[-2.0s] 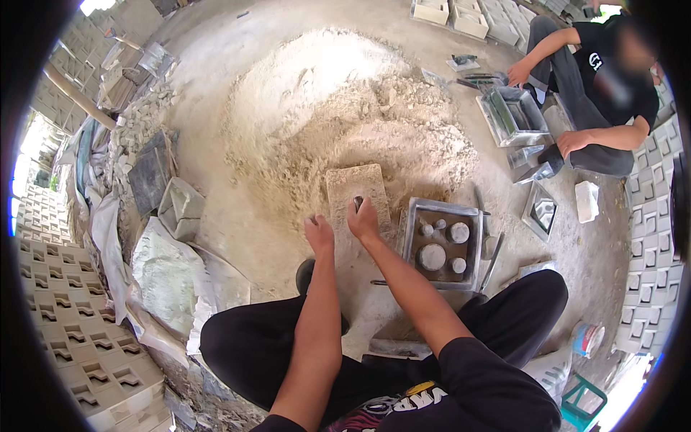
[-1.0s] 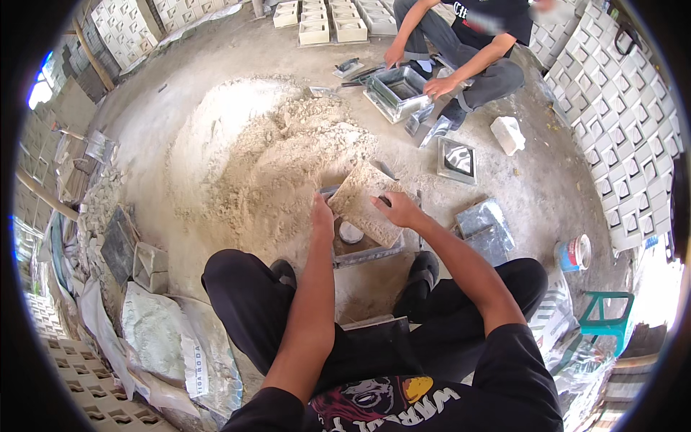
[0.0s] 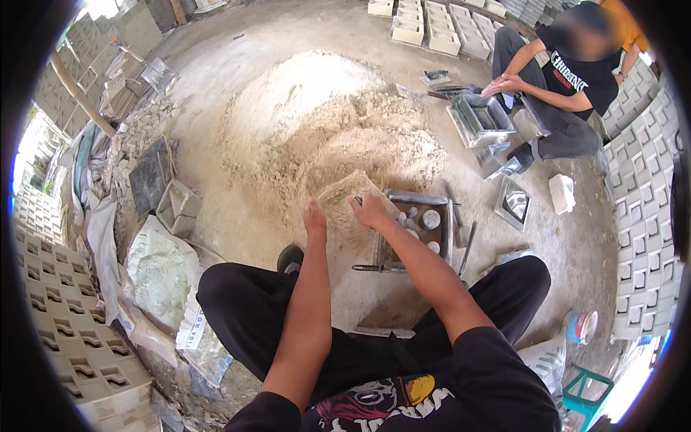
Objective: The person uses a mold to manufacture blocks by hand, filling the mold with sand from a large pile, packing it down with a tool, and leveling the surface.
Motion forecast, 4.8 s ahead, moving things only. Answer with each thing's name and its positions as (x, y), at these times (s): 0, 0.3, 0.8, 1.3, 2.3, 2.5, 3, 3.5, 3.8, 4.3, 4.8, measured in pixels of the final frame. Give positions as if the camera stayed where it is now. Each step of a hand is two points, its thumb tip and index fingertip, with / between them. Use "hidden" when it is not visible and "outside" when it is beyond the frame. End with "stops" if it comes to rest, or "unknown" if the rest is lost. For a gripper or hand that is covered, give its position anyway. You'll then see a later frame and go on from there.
square flat trowel with metal handle: (352, 204) (363, 200) (447, 208) (470, 230) (470, 235) (465, 231) (463, 217) (353, 206) (338, 229) (346, 222) (355, 205)
left hand: (310, 198)/(315, 203) (316, 187)/(321, 193) (398, 174)/(403, 183) (420, 200)/(422, 211) unknown
right hand: (349, 199)/(360, 204) (365, 198)/(374, 207) (452, 207)/(459, 214) (474, 228)/(481, 228) (464, 235)/(473, 228) (453, 232)/(460, 224) (452, 205)/(456, 201) (348, 196)/(356, 213) (332, 221)/(339, 232) (340, 212)/(349, 220) (356, 201)/(365, 208)

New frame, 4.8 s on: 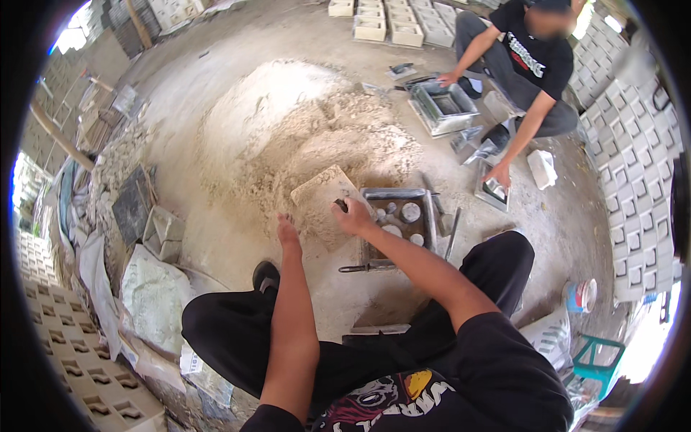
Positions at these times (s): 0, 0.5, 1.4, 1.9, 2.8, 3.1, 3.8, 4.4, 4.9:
square flat trowel with metal handle: (331, 207) (409, 220) (393, 227) (390, 217) (327, 219) (317, 226) (323, 211) (357, 211) (405, 226)
left hand: (277, 212)/(287, 212) (343, 204)/(353, 206) (355, 208)/(360, 213) (341, 204)/(338, 212) (297, 223)/(299, 231) (285, 223)/(288, 229) (292, 212)/(296, 216) (321, 201)/(325, 210) (363, 206)/(366, 211)
right hand: (332, 203)/(342, 210) (412, 215)/(423, 219) (377, 223)/(399, 220) (371, 203)/(392, 206) (325, 205)/(332, 212) (313, 211)/(319, 220) (316, 205)/(325, 211) (352, 201)/(361, 209) (402, 218)/(408, 230)

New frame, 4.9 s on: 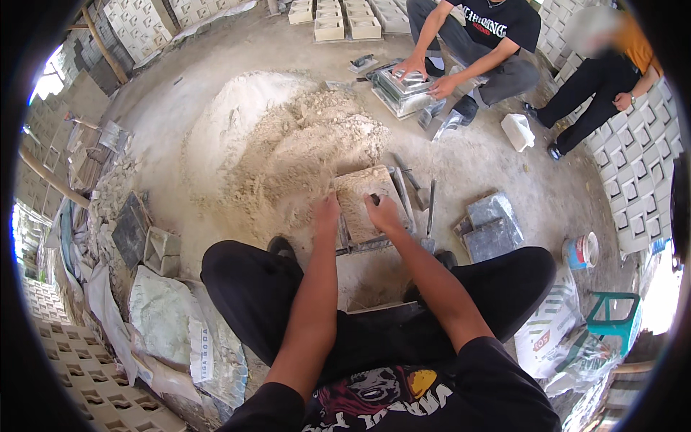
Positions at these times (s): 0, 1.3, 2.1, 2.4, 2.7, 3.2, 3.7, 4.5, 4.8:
square flat trowel with metal handle: (370, 203) (353, 200) (346, 175) (307, 191) (290, 219) (301, 208) (289, 206) (337, 217) (370, 253)
left hand: (329, 193)/(335, 198) (333, 198)/(337, 198) (314, 172)/(316, 172) (274, 191)/(278, 191) (260, 220)/(265, 225) (276, 211)/(278, 214) (268, 216)/(272, 223) (305, 213)/(311, 218) (340, 243)/(343, 249)
right hand: (365, 195)/(375, 206) (360, 183)/(357, 188) (343, 161)/(345, 168) (297, 179)/(300, 194) (281, 209)/(285, 227) (295, 196)/(301, 207) (281, 201)/(292, 209) (328, 214)/(338, 225) (366, 244)/(371, 258)

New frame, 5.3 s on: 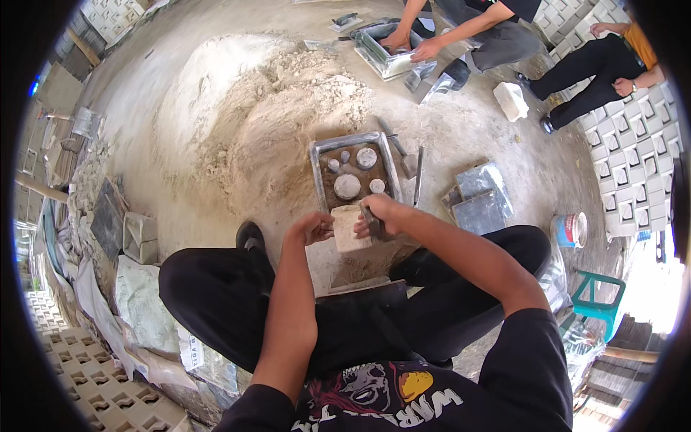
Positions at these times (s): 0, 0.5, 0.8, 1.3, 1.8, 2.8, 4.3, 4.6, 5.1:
square flat trowel with metal handle: (356, 226) (355, 199) (343, 154) (279, 153) (261, 163) stops
metal tamper rod with flat head: (418, 185) (418, 185) (418, 185) (418, 185) (418, 185) (412, 186) (429, 139) (385, 142) (332, 160)
left hand: (328, 217)/(331, 222) (329, 198)/(330, 201) (314, 164)/(320, 167) (272, 176)/(274, 172) (262, 179)/(261, 177) (320, 180)/(306, 178) (323, 179)/(309, 177) (304, 187)/(311, 193) (298, 180)/(318, 178)
right hand: (359, 207)/(356, 216) (359, 165)/(360, 177) (339, 140)/(337, 153) (294, 135)/(298, 142) (296, 155)/(294, 157) (403, 162)/(414, 156) (422, 108)/(419, 135) (376, 113)/(381, 134) (316, 148)/(320, 164)

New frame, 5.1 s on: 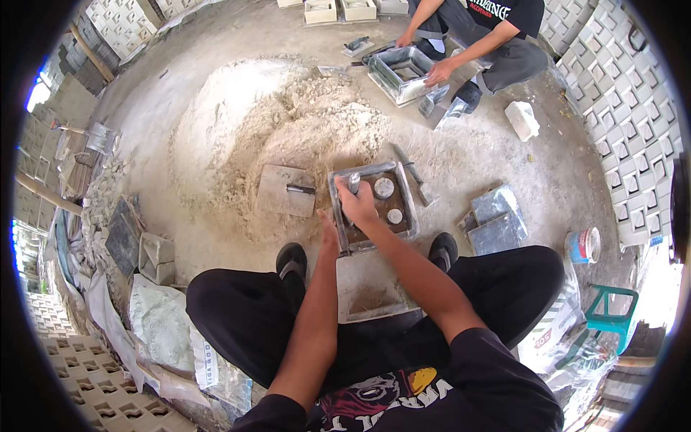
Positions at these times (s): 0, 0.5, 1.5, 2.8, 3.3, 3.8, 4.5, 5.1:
metal tamper rod with flat head: (354, 194) (364, 205) (369, 210) (379, 222) (404, 226) (419, 220) (394, 231) (349, 225)
left hand: (319, 209)/(338, 206) (317, 213)/(328, 207) (323, 221)/(341, 218) (323, 217)/(335, 232) (337, 214)/(339, 229) (334, 210)/(337, 231) (326, 214)/(335, 232) (321, 228)/(329, 236)
right hand: (338, 180)/(342, 196) (350, 191)/(350, 205) (351, 217)/(363, 229) (358, 217)/(369, 227) (392, 220)/(401, 230) (403, 221)/(409, 229) (374, 223)/(386, 236) (335, 230)/(345, 241)

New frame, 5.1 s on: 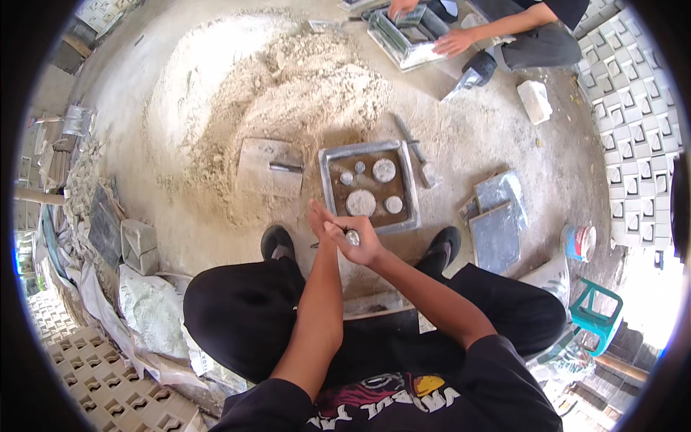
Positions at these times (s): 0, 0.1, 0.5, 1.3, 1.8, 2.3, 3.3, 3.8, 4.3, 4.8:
metal tamper rod with flat head: (350, 234) (357, 243) (364, 228) (383, 240) (417, 236) (430, 234) (424, 214) (398, 218) (404, 212) (392, 220)
left hand: (314, 209)/(323, 214) (316, 203)/(326, 210) (315, 202)/(328, 212) (324, 193)/(329, 206) stops
right hand: (332, 231)/(343, 243) (336, 232)/(348, 243) (344, 225)/(355, 236) (366, 238)/(375, 242) (401, 237)/(410, 243) (417, 227)/(426, 235) (410, 203)/(418, 220) (383, 208)/(382, 211) (386, 207)/(391, 216) (373, 219)/(380, 225)

